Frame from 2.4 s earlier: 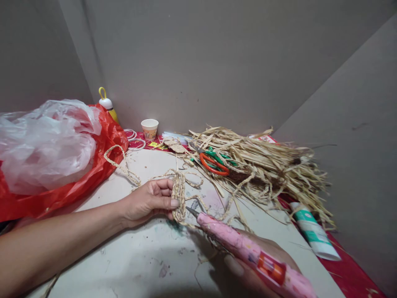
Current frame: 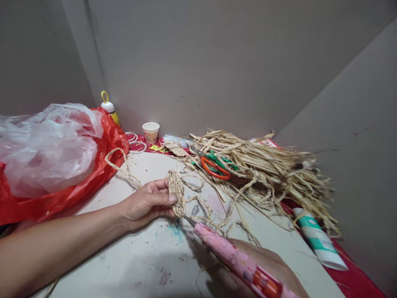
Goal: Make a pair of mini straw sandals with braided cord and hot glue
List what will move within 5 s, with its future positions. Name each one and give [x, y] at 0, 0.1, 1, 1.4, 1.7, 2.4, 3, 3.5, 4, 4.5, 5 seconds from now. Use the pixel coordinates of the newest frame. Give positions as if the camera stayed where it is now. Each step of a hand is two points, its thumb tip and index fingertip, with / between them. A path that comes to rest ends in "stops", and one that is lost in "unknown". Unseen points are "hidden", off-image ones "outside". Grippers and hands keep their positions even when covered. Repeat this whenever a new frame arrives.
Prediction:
coiled straw sandal sole with trailing braided cord: [176, 194] [174, 189] [169, 188] [174, 197] [178, 206] [183, 225] [185, 232] [185, 232] [183, 224] [177, 231] [179, 222]
left hand: [180, 200]/[179, 192] [178, 194]/[176, 187] [173, 196]/[174, 183] [179, 206]/[173, 190] [183, 216]/[176, 200] [189, 235]/[184, 214] [190, 243]/[189, 221] [189, 243]/[187, 224] [188, 233]/[184, 218] [193, 228]/[184, 222] [188, 208]/[177, 209]

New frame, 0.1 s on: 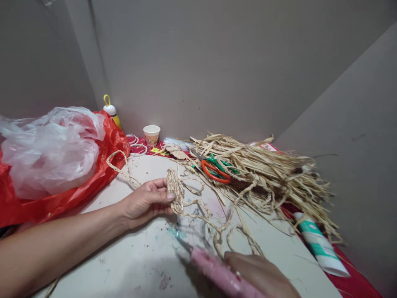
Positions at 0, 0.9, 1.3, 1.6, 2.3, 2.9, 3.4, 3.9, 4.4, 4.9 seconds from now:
coiled straw sandal sole with trailing braided cord: [175, 192] [171, 190] [175, 200] [178, 209] [184, 227] [186, 235] [186, 235] [184, 227] [178, 234] [180, 225]
left hand: [179, 197]/[176, 190] [175, 199]/[175, 185] [180, 209]/[174, 193] [184, 219]/[177, 202] [190, 238]/[184, 217] [191, 246]/[189, 224] [190, 246]/[187, 227] [188, 236]/[185, 221] [194, 232]/[184, 225] [189, 211]/[178, 212]

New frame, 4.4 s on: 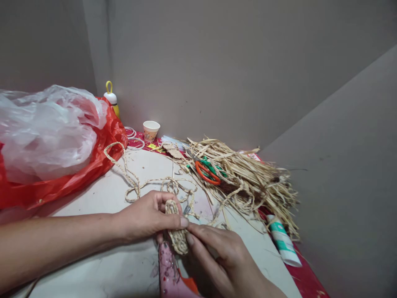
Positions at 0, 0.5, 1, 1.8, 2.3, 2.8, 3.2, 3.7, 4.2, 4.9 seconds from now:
coiled straw sandal sole with trailing braided cord: [176, 227] [180, 219] [183, 225] [188, 234] [187, 234] [190, 232] [195, 232] [197, 234] [199, 238] [223, 205]
left hand: [193, 225]/[182, 219] [191, 207]/[178, 207] [185, 210]/[176, 211] [187, 226]/[195, 233] [186, 221]/[192, 227] [183, 224]/[191, 226] [177, 234]/[206, 213] [182, 244]/[209, 222] [185, 245]/[213, 228] [191, 216]/[187, 219]
right hand: [188, 237]/[173, 238] [188, 243]/[196, 212] [195, 244]/[198, 216] [197, 242]/[188, 230] [195, 229]/[195, 243] [197, 225]/[197, 242] [200, 227]/[196, 236] [200, 228]/[195, 238] [200, 234]/[191, 240] [232, 217]/[233, 212]

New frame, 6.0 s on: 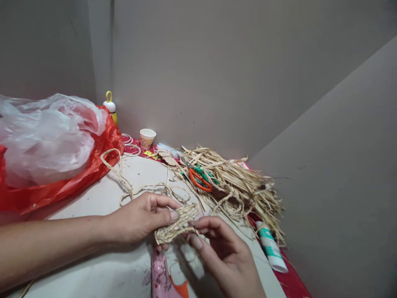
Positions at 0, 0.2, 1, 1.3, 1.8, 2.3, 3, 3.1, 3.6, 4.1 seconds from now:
coiled straw sandal sole with trailing braided cord: [177, 224] [178, 228] [182, 228] [183, 225] [205, 216] [243, 200] [183, 222] [182, 220] [188, 222] [187, 235]
left hand: [186, 216]/[187, 219] [187, 223]/[188, 221] [189, 239]/[189, 224] [189, 241]/[192, 223] [168, 184]/[172, 192] [165, 188]/[164, 188] [187, 224]/[178, 225] [186, 219]/[177, 220] [190, 226]/[187, 224] [189, 224]/[184, 218]
right hand: [192, 234]/[193, 229] [193, 239]/[194, 233] [194, 236]/[206, 212] [193, 231]/[196, 209] [218, 217]/[223, 203] [255, 202]/[264, 194] [207, 260]/[190, 253] [205, 258]/[190, 253] [201, 224]/[200, 205] [190, 228]/[188, 236]

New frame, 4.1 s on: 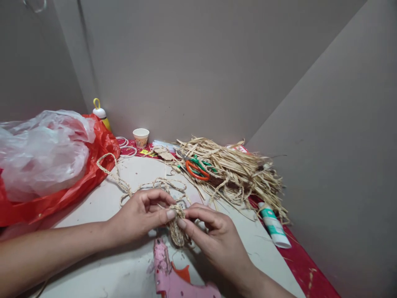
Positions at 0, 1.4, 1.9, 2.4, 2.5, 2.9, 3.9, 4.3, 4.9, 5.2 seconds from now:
coiled straw sandal sole with trailing braided cord: [178, 224] [182, 244] [180, 224] [179, 221] [180, 220] [182, 222] [241, 208] [239, 128] [197, 78] [218, 77]
left hand: [178, 215]/[176, 210] [180, 231]/[180, 233] [172, 214]/[170, 212] [166, 210]/[167, 208] [166, 212]/[167, 209] [170, 218]/[164, 203] [151, 175]/[145, 179] [115, 148]/[117, 172] unknown
right hand: [181, 218]/[179, 225] [188, 233]/[184, 236] [184, 231]/[190, 196] [175, 233]/[173, 213] [177, 229]/[172, 221] [185, 227]/[176, 220] [234, 218]/[235, 207] [231, 133]/[225, 148] [185, 85]/[179, 103] [199, 87]/[191, 94]

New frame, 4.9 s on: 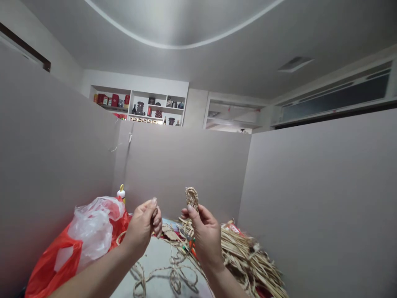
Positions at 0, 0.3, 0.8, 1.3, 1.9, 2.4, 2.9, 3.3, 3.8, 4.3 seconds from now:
coiled straw sandal sole with trailing braided cord: [192, 202] [199, 202] [184, 195] [176, 210] [178, 226] [173, 225] [172, 219] [172, 217] [172, 216] [175, 221]
left hand: [161, 199]/[156, 219] [183, 199]/[178, 204] [173, 197]/[161, 188] [174, 205]/[161, 183] [182, 216]/[172, 188] [178, 212]/[168, 185] [176, 208]/[169, 189] [176, 207]/[169, 189] [172, 208]/[172, 192] [172, 213]/[176, 200]
right hand: [189, 205]/[187, 208] [194, 206]/[191, 205] [181, 199]/[178, 201] [173, 216]/[169, 212] [185, 214]/[183, 213] [195, 206]/[199, 216] [203, 204]/[204, 212] [218, 200]/[222, 223] [198, 205]/[198, 197] [173, 220]/[168, 223]

